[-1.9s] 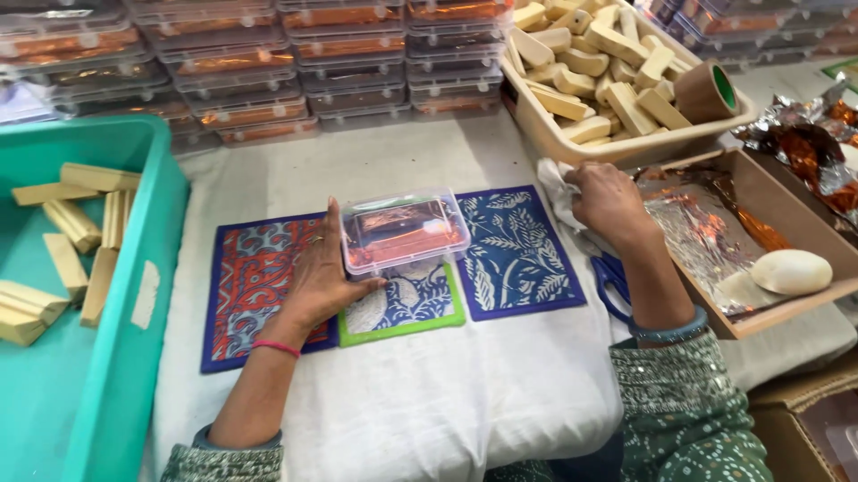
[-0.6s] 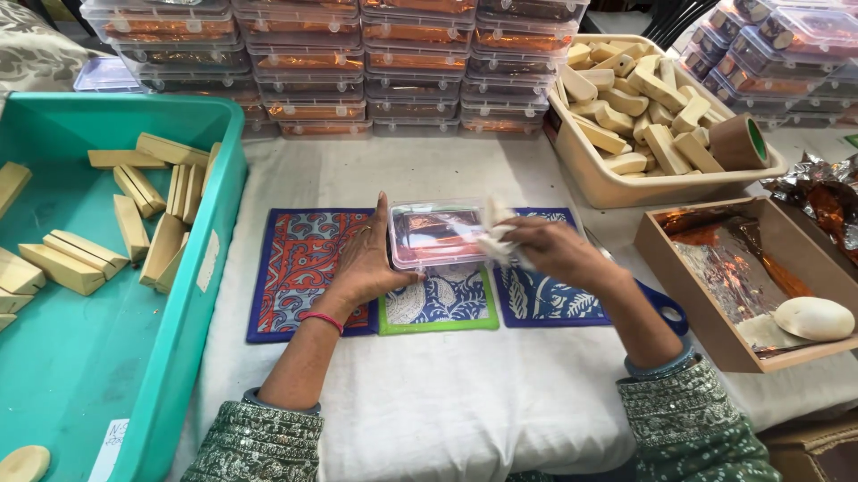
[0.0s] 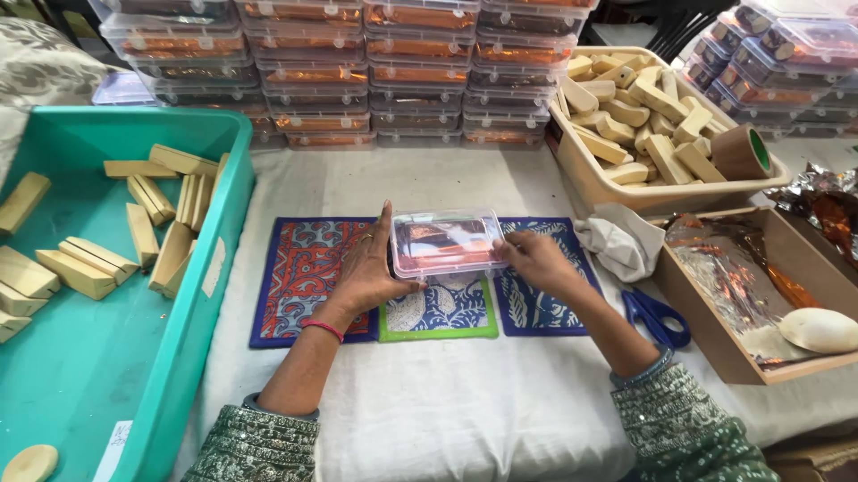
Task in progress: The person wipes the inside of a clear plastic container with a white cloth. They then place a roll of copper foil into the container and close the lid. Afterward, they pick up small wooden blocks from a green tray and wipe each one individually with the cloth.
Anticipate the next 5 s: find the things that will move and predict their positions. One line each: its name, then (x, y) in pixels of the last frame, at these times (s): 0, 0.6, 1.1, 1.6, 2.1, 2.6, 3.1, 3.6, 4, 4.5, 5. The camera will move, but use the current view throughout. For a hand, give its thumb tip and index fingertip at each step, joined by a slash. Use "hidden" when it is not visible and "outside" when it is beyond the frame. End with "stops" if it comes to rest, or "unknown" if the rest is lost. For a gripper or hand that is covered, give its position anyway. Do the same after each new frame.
clear plastic container with copper foil: (448, 242) (452, 222) (456, 221) (430, 197) outside outside outside outside outside hidden hidden
left hand: (423, 293)/(382, 200) (403, 259)/(374, 193) (403, 240)/(407, 226) (367, 210)/(373, 200) outside outside outside outside (431, 119)/(434, 122) (439, 243)/(445, 236) (449, 259)/(452, 252)
right hand: (501, 241)/(505, 243) (514, 226)/(504, 220) (518, 226)/(509, 218) (519, 225)/(506, 216) (483, 252)/(479, 241) (479, 267)/(477, 256) (480, 271)/(475, 257) (479, 275)/(474, 261) (476, 273)/(472, 260) (476, 290)/(471, 280) (490, 279)/(490, 274)

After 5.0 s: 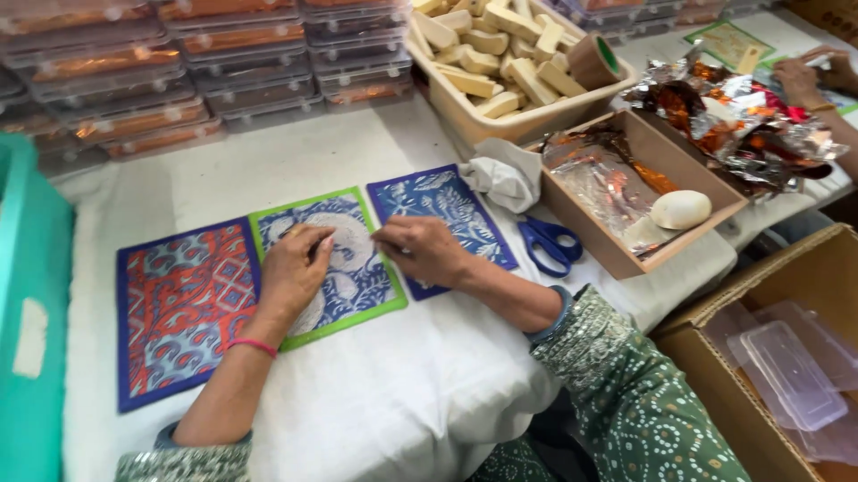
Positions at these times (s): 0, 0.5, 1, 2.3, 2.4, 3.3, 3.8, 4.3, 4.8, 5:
white cloth: (503, 174) (494, 174) (478, 171) (372, 206) (374, 206) (370, 212) (360, 171) (313, 177) (274, 238) (294, 189)
grooved wooden block: outside outside outside outside outside outside (318, 213) (330, 224) (264, 197) (305, 229)
left hand: (330, 240)/(333, 231) (336, 255)/(334, 253) (332, 257)/(331, 249) outside outside outside (297, 183)/(293, 172) (300, 198)/(316, 179) (185, 201)/(241, 164) (241, 191)/(298, 171)
right hand: (376, 250)/(375, 244) (489, 190)/(491, 155) (489, 193)/(479, 173) (395, 247)/(368, 228) (391, 251)/(366, 225) (398, 232)/(379, 220) (382, 190)/(374, 167) (325, 188)/(305, 163) (316, 261)/(269, 251) (316, 204)/(288, 187)

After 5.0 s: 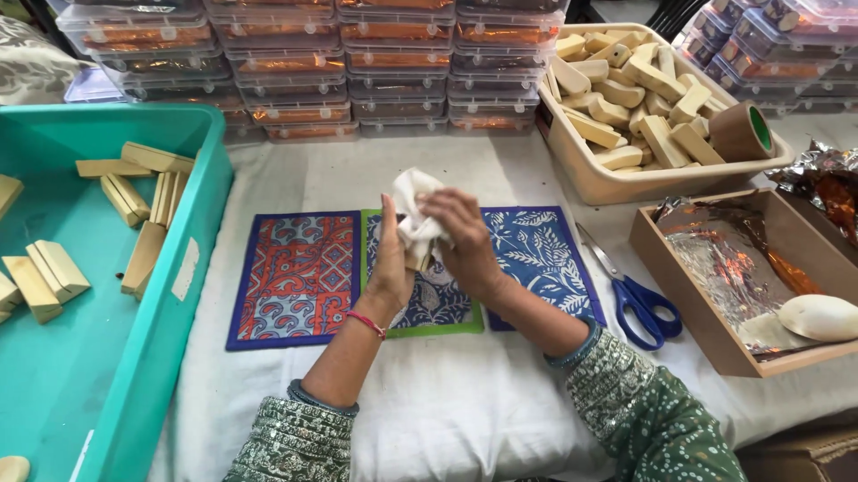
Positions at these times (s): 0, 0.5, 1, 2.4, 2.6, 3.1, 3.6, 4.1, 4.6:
white cloth: (418, 208) (392, 249) (453, 199) (399, 268) (418, 241) (403, 249) (460, 185) (423, 219) (410, 239)
grooved wooden block: (418, 245) (397, 216) (437, 247) (408, 223) (425, 216) (405, 217) (429, 242) (421, 259) (434, 247)
left hand: (378, 201)/(426, 192) (339, 202)/(392, 185) (436, 223)/(446, 222) (363, 204)/(413, 196) (379, 203)/(418, 205) (386, 214)/(402, 209) (425, 214)/(435, 222) (403, 209)/(429, 216) (388, 208)/(402, 214)
right hand: (437, 226)/(420, 207) (415, 271)/(393, 263) (465, 204)/(452, 193) (423, 281)/(407, 262) (438, 245)/(423, 227) (424, 265)/(407, 249) (459, 200)/(453, 188) (425, 249)/(415, 216) (413, 258)/(415, 227)

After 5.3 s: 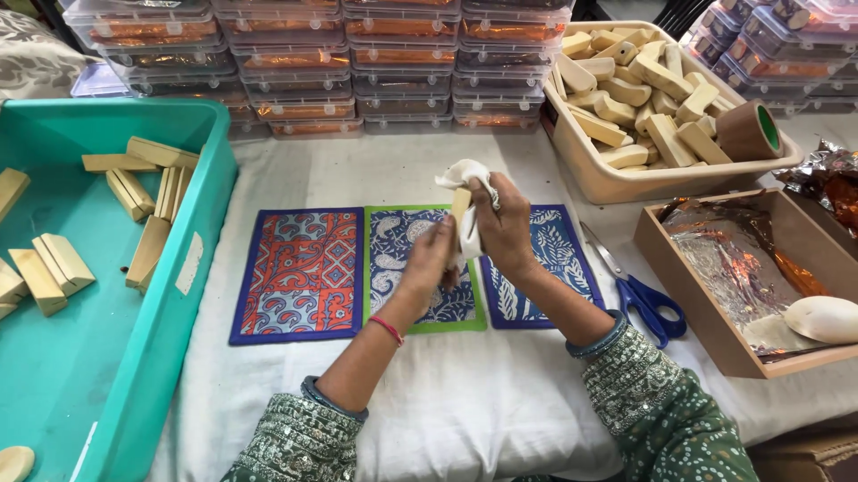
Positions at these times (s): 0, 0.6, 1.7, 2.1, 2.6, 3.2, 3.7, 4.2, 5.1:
white cloth: (469, 191) (426, 219) (472, 206) (425, 212) (450, 202) (424, 209) (456, 188) (465, 176) (432, 248)
grooved wooden block: (457, 221) (430, 211) (449, 250) (428, 254) (426, 209) (449, 202) (432, 202) (432, 205) (400, 210)
left hand: (444, 220)/(460, 236) (384, 198)/(426, 205) (445, 210)/(466, 240) (409, 203)/(439, 212) (382, 194)/(397, 197) (443, 226)/(438, 217) (418, 201)/(440, 203) (413, 205)/(427, 207) (369, 196)/(403, 205)
right hand: (471, 187)/(470, 186) (430, 246)/(425, 220) (465, 194)/(471, 212) (430, 239)/(432, 218) (452, 212)/(457, 203) (453, 245)/(431, 215) (466, 210)/(458, 185) (472, 190)/(465, 166) (442, 252)/(443, 250)

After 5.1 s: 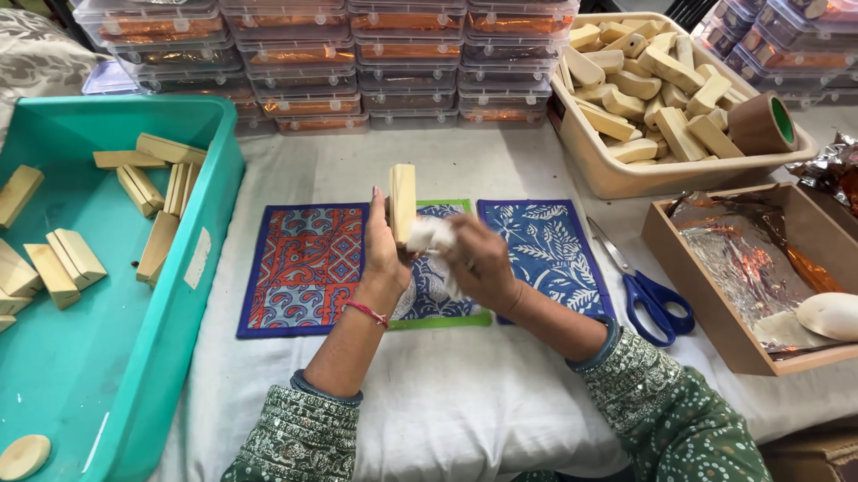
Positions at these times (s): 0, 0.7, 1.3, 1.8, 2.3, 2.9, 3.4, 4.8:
white cloth: (434, 242) (467, 198) (416, 217) (499, 160) (425, 200) (484, 157) (474, 171) (451, 176)
grooved wooden block: (402, 205) (464, 245) (461, 219) (460, 198) (455, 194) (447, 192) (447, 202) (441, 222)
left hand: (372, 190)/(405, 200) (447, 209)/(471, 246) (387, 202)/(382, 180) (451, 212)/(447, 198) (442, 217)/(433, 198) (452, 213)/(439, 180) (455, 219)/(439, 182) (432, 208)/(446, 226)
right hand: (444, 246)/(446, 245) (480, 188)/(482, 198) (419, 257)/(421, 223) (500, 164)/(502, 171) (446, 238)/(433, 208) (494, 192)/(483, 163) (492, 191)/(480, 177) (458, 215)/(459, 188)

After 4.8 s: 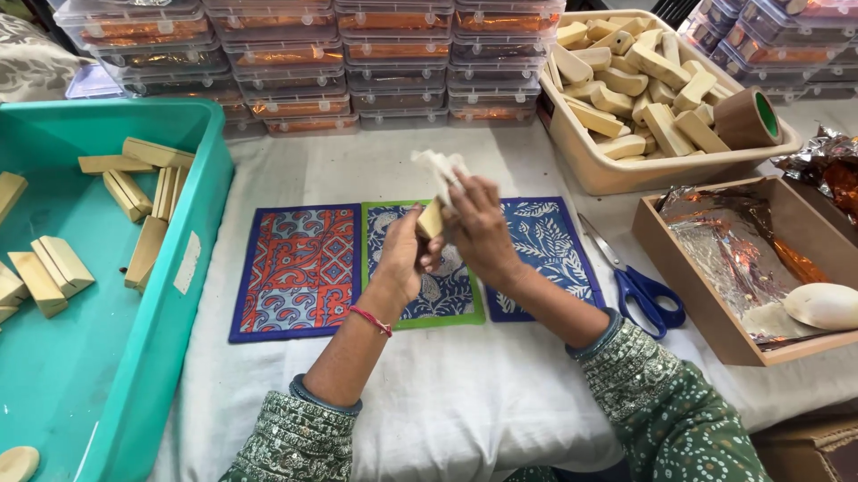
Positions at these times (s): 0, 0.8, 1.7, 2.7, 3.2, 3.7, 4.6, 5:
white cloth: (440, 174) (463, 194) (467, 220) (466, 219) (475, 217) (466, 177) (424, 247) (478, 192)
grooved wooden block: (430, 220) (278, 212) (281, 264) stops
grooved wooden block: hidden outside hidden outside (22, 307) (423, 224) (444, 223) (429, 224)
left hand: (421, 206)/(436, 224) (288, 216)/(270, 230) outside outside (28, 336)/outside (423, 246)/(407, 206) (435, 253)/(427, 230) (410, 223)/(428, 220)
right hand: (447, 212)/(448, 185) (476, 200)/(466, 194) (487, 247)/(462, 221) (481, 236)/(466, 217) (499, 240)/(471, 211) (474, 200)/(474, 172) (455, 269)/(427, 240) (483, 217)/(481, 185)

